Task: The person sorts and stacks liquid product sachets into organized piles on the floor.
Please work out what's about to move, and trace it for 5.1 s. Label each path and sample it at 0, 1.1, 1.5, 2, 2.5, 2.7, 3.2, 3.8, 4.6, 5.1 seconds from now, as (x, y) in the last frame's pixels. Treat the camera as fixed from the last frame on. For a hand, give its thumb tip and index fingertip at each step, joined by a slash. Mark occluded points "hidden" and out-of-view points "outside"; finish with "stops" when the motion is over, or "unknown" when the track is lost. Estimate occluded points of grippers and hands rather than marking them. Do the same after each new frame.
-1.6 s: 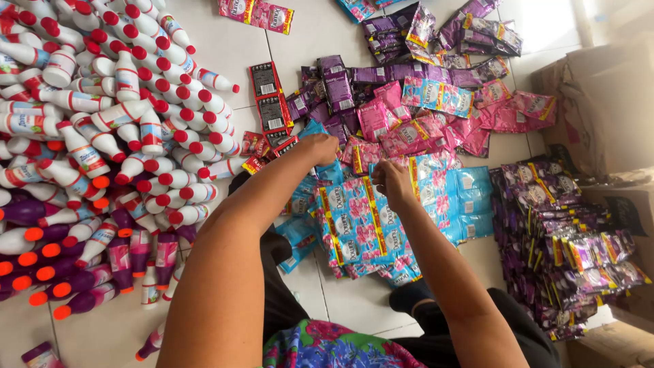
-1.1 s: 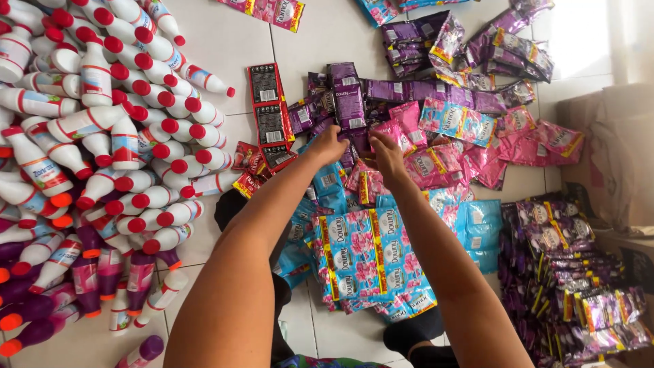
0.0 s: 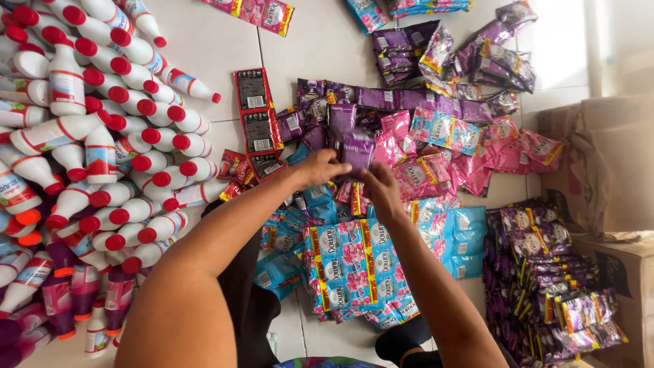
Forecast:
purple Downy sachet strip: (355, 151) (486, 340) (454, 317) outside (499, 349) (443, 318) (471, 307) (405, 306) (434, 320) (446, 361)
left hand: (349, 165)/(350, 160) (438, 325)/(442, 306) (451, 325)/(435, 310) (422, 360)/(450, 319) (438, 344)/(452, 326) (443, 322)/(450, 303) (379, 295)/(385, 279) (394, 262)/(394, 260) (402, 363)/(401, 337) (437, 339)/(447, 332)
right hand: (363, 170)/(363, 171) (546, 359)/(541, 349) (438, 317)/(424, 283) outside (596, 364)/(560, 316) (495, 307)/(483, 284) (540, 323)/(565, 301) (391, 357)/(434, 298) (427, 313)/(424, 296) (456, 323)/(452, 310)

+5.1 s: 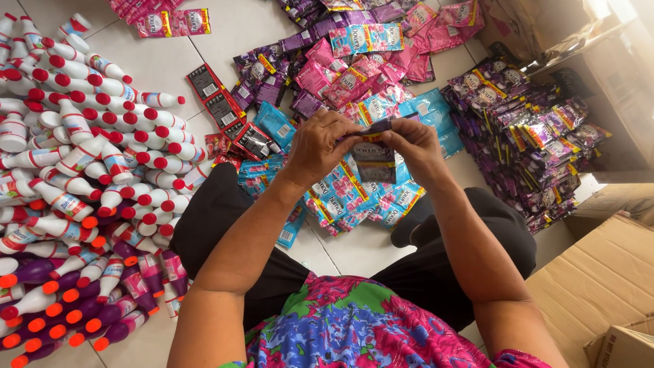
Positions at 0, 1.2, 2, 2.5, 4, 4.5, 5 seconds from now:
purple Downy sachet strip: (373, 148) (284, 124) (291, 158) (398, 107) (386, 136) (436, 172) (448, 178)
left hand: (361, 139)/(360, 127) (189, 77)/(199, 73) (211, 117)/(234, 112) (346, 129)/(346, 122) (357, 149)/(356, 103) (340, 150)/(342, 119) (373, 207)/(365, 166)
right hand: (386, 135)/(380, 129) (347, 184)/(339, 161) (371, 132)/(364, 124) (459, 81)/(455, 70) (436, 124)/(428, 122) (518, 158)/(505, 160) (550, 166)/(531, 158)

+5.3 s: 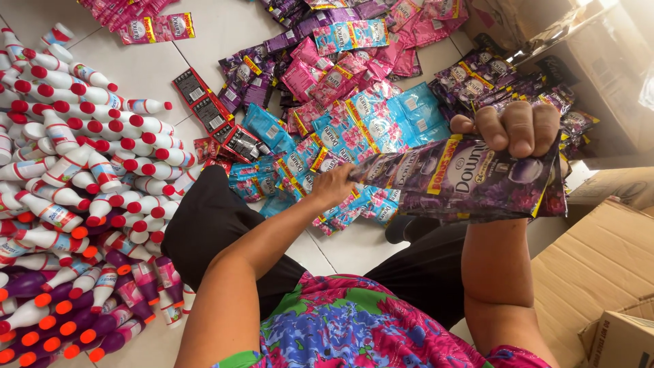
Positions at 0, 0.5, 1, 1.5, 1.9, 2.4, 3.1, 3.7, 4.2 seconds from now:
purple Downy sachet strip: (450, 176) (432, 161) (456, 157) (442, 161) (390, 131) (386, 125) (370, 137) (362, 144) (417, 110)
left hand: (355, 181)/(353, 167) (340, 122)/(337, 118) (316, 126)/(321, 111) (306, 123)/(309, 115) (317, 98)/(331, 77) (368, 120)/(383, 114) (371, 123)/(370, 114) (374, 106)/(357, 87) (486, 39)/(473, 6)
right hand: (562, 164)/(540, 160) (530, 149)/(513, 153) (586, 158)/(569, 148) (566, 155)/(552, 154) (469, 140)/(460, 144) (407, 117)/(405, 112) (386, 126)/(413, 102) (380, 194)/(375, 115) (435, 133)/(450, 82)

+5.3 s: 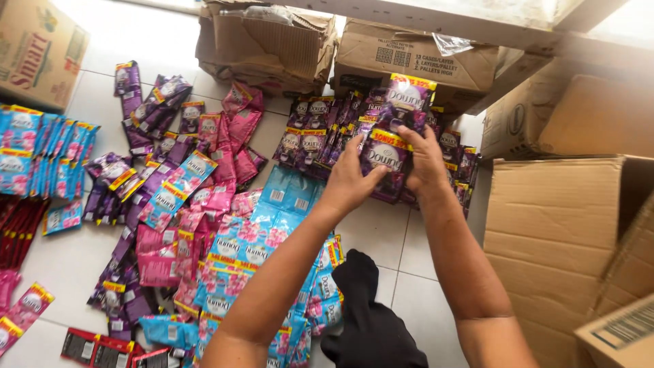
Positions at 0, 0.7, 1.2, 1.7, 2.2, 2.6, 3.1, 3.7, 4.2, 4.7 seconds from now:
purple Downy sachet strip: (394, 133) (368, 87) outside stops
purple Downy sachet strip: (143, 199) (143, 199) (143, 199) (143, 199) (143, 199) (170, 205) (149, 216) (185, 241) (227, 240) (242, 235)
left hand: (385, 169)/(357, 134) (407, 155)/(403, 124) (274, 227)/(276, 214) (118, 353)/(114, 339) (114, 292)/(83, 287) (123, 278)/(104, 268) (83, 306)/(58, 292) outside outside/(191, 352) (202, 352)/(212, 337)
right hand: (402, 127)/(406, 118) (424, 127)/(437, 102) (355, 150)/(347, 136) (158, 256)/(151, 255) (99, 290)/(99, 286) (115, 273)/(115, 264) (84, 313)/(76, 306) (92, 354)/(96, 354) (109, 360)/(122, 358) (115, 341)/(126, 343)

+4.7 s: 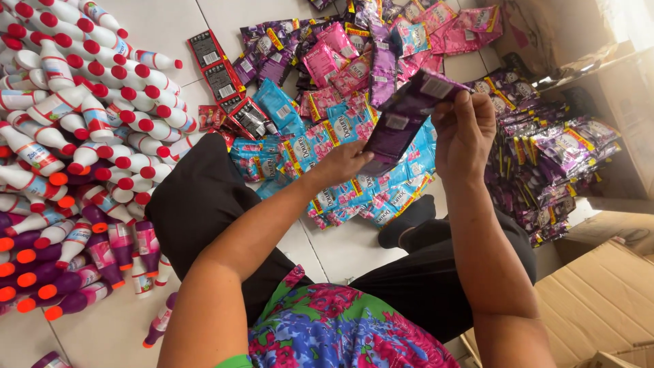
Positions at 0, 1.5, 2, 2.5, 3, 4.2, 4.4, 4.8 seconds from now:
purple Downy sachet strip: (407, 118) (383, 147) (368, 164) (365, 146) (380, 155) (338, 124) (331, 121) (310, 118)
left hand: (372, 155)/(374, 153) (382, 173)/(387, 166) (364, 134)/(377, 140) (304, 81)/(358, 92) (381, 158)/(379, 130) (297, 75)/(293, 88) (263, 59)/(262, 67) (211, 42)/(213, 50)
right hand: (469, 96)/(465, 105) (409, 142)/(402, 131) (397, 141)/(392, 139) (388, 156)/(384, 155) (400, 143)/(396, 144) (374, 160)/(371, 149) (370, 170)/(368, 145) (372, 168)/(370, 155)

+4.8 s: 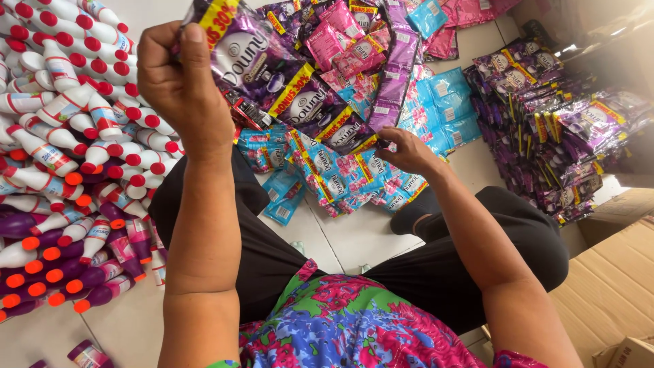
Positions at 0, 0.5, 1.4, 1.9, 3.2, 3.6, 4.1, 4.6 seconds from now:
purple Downy sachet strip: (312, 104) (307, 110) (380, 118) (395, 112) (288, 110) (275, 100) (287, 95) (333, 102)
left hand: (189, 31)/(194, 40) (159, 24)/(167, 34) (365, 116)/(359, 110) (386, 132)/(379, 110) (165, 24)/(169, 21) (135, 22)/(138, 17) (178, 12)/(182, 20) (304, 44)/(295, 45)
right hand: (375, 154)/(373, 141) (386, 160)/(381, 148) (392, 133)/(407, 123) (411, 122)/(421, 117) (352, 177)/(352, 168) (358, 164)/(355, 156) (371, 134)/(366, 108) (382, 127)/(382, 111)

